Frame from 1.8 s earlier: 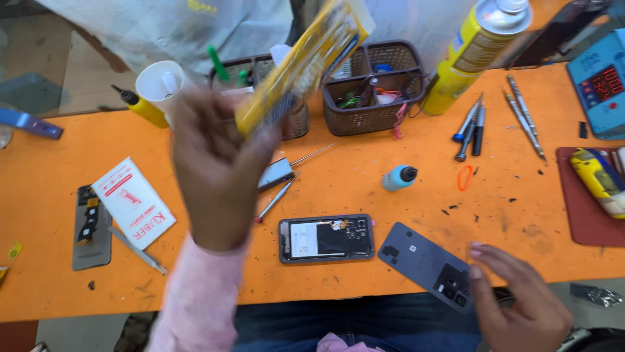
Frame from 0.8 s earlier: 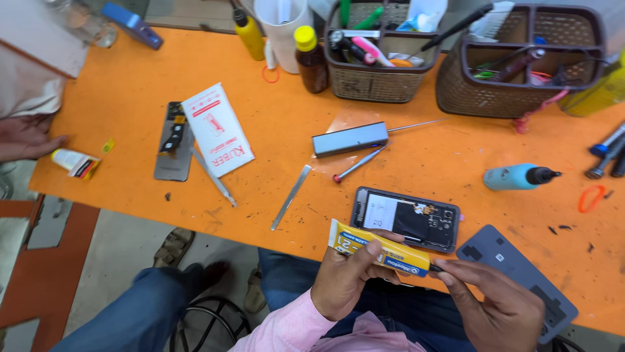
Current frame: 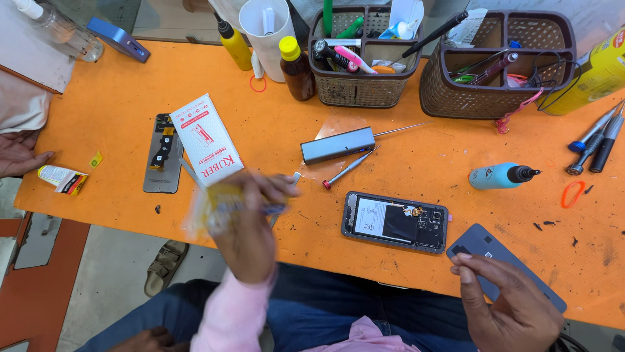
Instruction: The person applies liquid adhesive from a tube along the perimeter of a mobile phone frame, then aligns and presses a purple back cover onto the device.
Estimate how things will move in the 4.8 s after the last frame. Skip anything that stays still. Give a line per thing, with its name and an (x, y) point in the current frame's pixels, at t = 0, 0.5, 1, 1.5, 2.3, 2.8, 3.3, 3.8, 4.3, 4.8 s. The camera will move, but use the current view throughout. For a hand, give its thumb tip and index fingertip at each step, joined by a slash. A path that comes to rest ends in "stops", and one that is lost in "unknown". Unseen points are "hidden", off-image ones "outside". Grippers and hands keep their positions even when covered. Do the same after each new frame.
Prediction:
yellow and blue glue tube: (227, 205) (252, 74) (214, 88) (347, 283) (346, 254) (371, 292) (370, 276) (359, 268) (377, 276) (393, 277)
white tissue piece: (257, 65) (248, 63) (239, 61) (388, 267) (413, 283) (428, 321) (439, 312) (543, 266) (563, 206) (563, 206)
left hand: (252, 188)/(259, 182) (263, 100)/(260, 84) (241, 101)/(229, 78) (370, 307)/(386, 285) (323, 239)/(357, 241) (364, 286)/(383, 279) (371, 279)/(379, 261) (355, 269)/(364, 248) (381, 285)/(382, 262) (353, 243)/(374, 275)
right hand: (467, 268)/(469, 256) (467, 279)/(469, 267) (470, 283)/(471, 269) (396, 293)/(398, 277) (419, 290)/(433, 278) (449, 309)/(448, 307) (450, 276)/(441, 300) (556, 251)/(555, 256) (427, 316)/(443, 258) (412, 308)/(427, 269)

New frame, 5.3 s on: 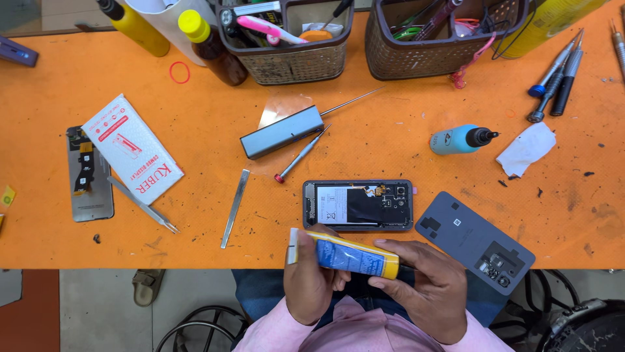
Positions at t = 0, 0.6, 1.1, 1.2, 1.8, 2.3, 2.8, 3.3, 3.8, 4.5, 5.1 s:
yellow and blue glue tube: (347, 256) (358, 181) (380, 166) (380, 167) (384, 167) (384, 168) (360, 165) (374, 173) (381, 170) (382, 169) (388, 183)
left hand: (295, 231)/(341, 247) (339, 158)/(341, 187) (372, 141)/(356, 172) (373, 142)/(357, 171) (381, 143)/(367, 161) (382, 145)/(366, 161) (336, 141)/(349, 165) (365, 152)/(359, 172) (374, 146)/(365, 169) (378, 148)/(363, 166) (383, 162)/(369, 185)
right hand: (372, 282)/(382, 243) (400, 291)/(412, 274) (394, 297)/(402, 280) (394, 295)/(402, 280) (392, 294)/(400, 279) (391, 295)/(399, 279) (413, 223)/(428, 219) (416, 220)/(428, 218) (470, 208)/(482, 209) (520, 208)/(528, 220) (479, 217)/(516, 195)

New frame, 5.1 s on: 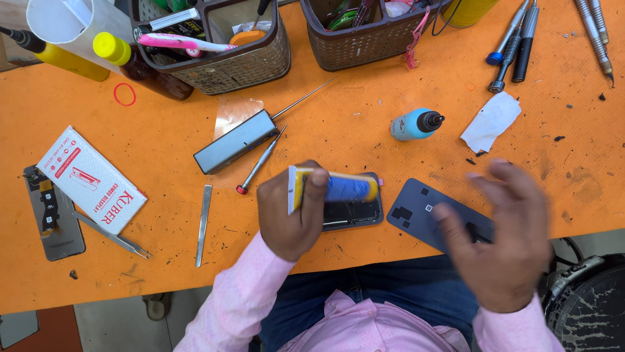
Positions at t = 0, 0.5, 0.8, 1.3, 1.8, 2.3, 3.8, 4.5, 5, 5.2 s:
yellow and blue glue tube: (336, 188) (333, 231) (330, 239) (333, 249) (327, 251) (329, 224) (332, 165) (334, 166) (335, 166) (327, 168)
left hand: (322, 169)/(321, 190) (301, 196)/(303, 221) (210, 225)/(301, 237) (279, 226)/(324, 249) (292, 251)/(320, 250) (308, 206)/(320, 219) (332, 147)/(325, 166) (337, 149)/(327, 160) (340, 150)/(326, 162) (327, 151)/(317, 163)
right hand: (439, 209)/(472, 182) (352, 264)/(361, 221) (362, 268)/(366, 227) (358, 281)/(354, 241) (354, 279)/(346, 238) (356, 253)/(363, 206) (370, 219)/(381, 201) (371, 218)/(381, 201) (373, 222)/(379, 203) (410, 215)/(424, 185)

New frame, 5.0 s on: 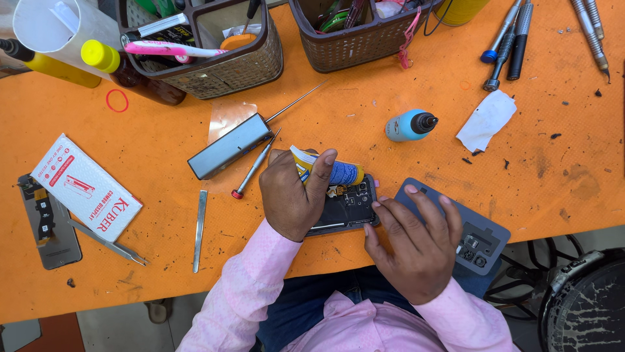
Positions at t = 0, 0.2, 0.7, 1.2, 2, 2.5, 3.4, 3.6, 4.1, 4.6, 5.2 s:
yellow and blue glue tube: (331, 170) (324, 172) (274, 182) (289, 175) (315, 167) (316, 167) (320, 183) (291, 181) (267, 181) (267, 184) (284, 191)
pink string with pin: (407, 41) (407, 41) (405, 31) (420, 95) (412, 98) (411, 96) (410, 94) (409, 94) (435, 67) (428, 51) (402, 46)
left hand: (336, 154)/(323, 166) (323, 156)/(313, 167) (218, 166)/(271, 189) (235, 154)/(282, 178) (270, 148)/(314, 182) (269, 146)/(315, 182) (277, 170)/(322, 191) (242, 170)/(294, 189) (215, 168)/(268, 184) (215, 172)/(263, 181) (248, 176)/(286, 203)
right hand: (371, 225)/(376, 207) (407, 219)/(421, 188) (401, 63)/(410, 46) (439, 166)/(437, 150) (415, 176)/(411, 162) (412, 175)/(409, 161) (409, 183)/(396, 168) (429, 175)/(418, 162) (501, 96)/(494, 85) (459, 88)/(457, 79) (504, 81)/(499, 67)

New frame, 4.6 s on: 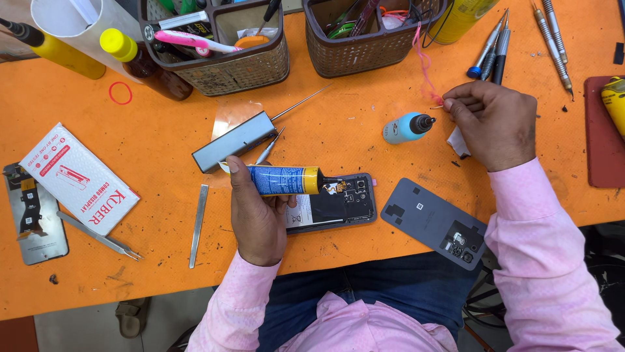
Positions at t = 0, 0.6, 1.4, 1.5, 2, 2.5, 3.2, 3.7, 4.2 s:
yellow and blue glue tube: (274, 180) (292, 186) (336, 169) (334, 168) (319, 172) (300, 177) (276, 185) (257, 189) (235, 195)
pink string with pin: (426, 66) (399, 64) stops
left hand: (226, 165)/(270, 177) (260, 169)/(291, 199) (337, 153)/(325, 170) (334, 151)/(322, 168) (320, 155)/(304, 178) (302, 162)/(289, 181) (273, 168)/(270, 190) (255, 173)/(252, 190) (231, 180)/(228, 194)
right hand: (451, 102)/(449, 93) (492, 95)/(489, 83) (475, 183)/(481, 184) (476, 185)/(482, 186) (483, 197)/(485, 191) (477, 199)/(480, 194) (469, 205)/(471, 198) (469, 214)/(470, 204) (450, 213)/(449, 208)

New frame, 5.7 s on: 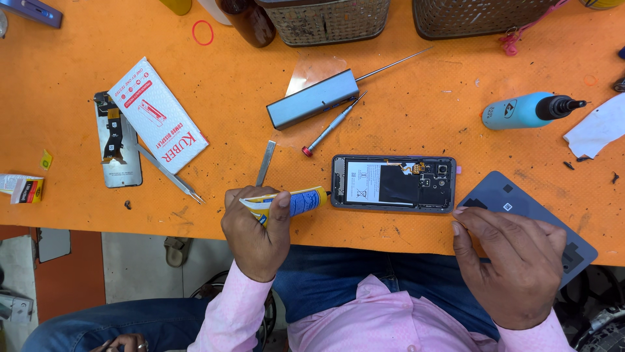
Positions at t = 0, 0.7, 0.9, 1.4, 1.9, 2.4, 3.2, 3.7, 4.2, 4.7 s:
yellow and blue glue tube: (288, 204) (301, 217) (309, 218) (330, 217) (354, 214) (378, 212) (412, 208) (424, 205) (426, 194) (426, 178)
left hand: (289, 192)/(282, 200) (301, 207)/(295, 217) (311, 208)/(302, 216) (335, 209)/(324, 214) (363, 208)/(347, 211) (390, 208)/(367, 212) (429, 206)/(398, 206) (443, 201)/(410, 203) (446, 188)/(416, 185) (443, 173)/(415, 175)
right hand: (456, 223)/(464, 213) (461, 224)/(468, 215) (458, 227)/(463, 219) (432, 252)/(437, 245) (423, 263)/(422, 250) (420, 260)/(422, 249) stops

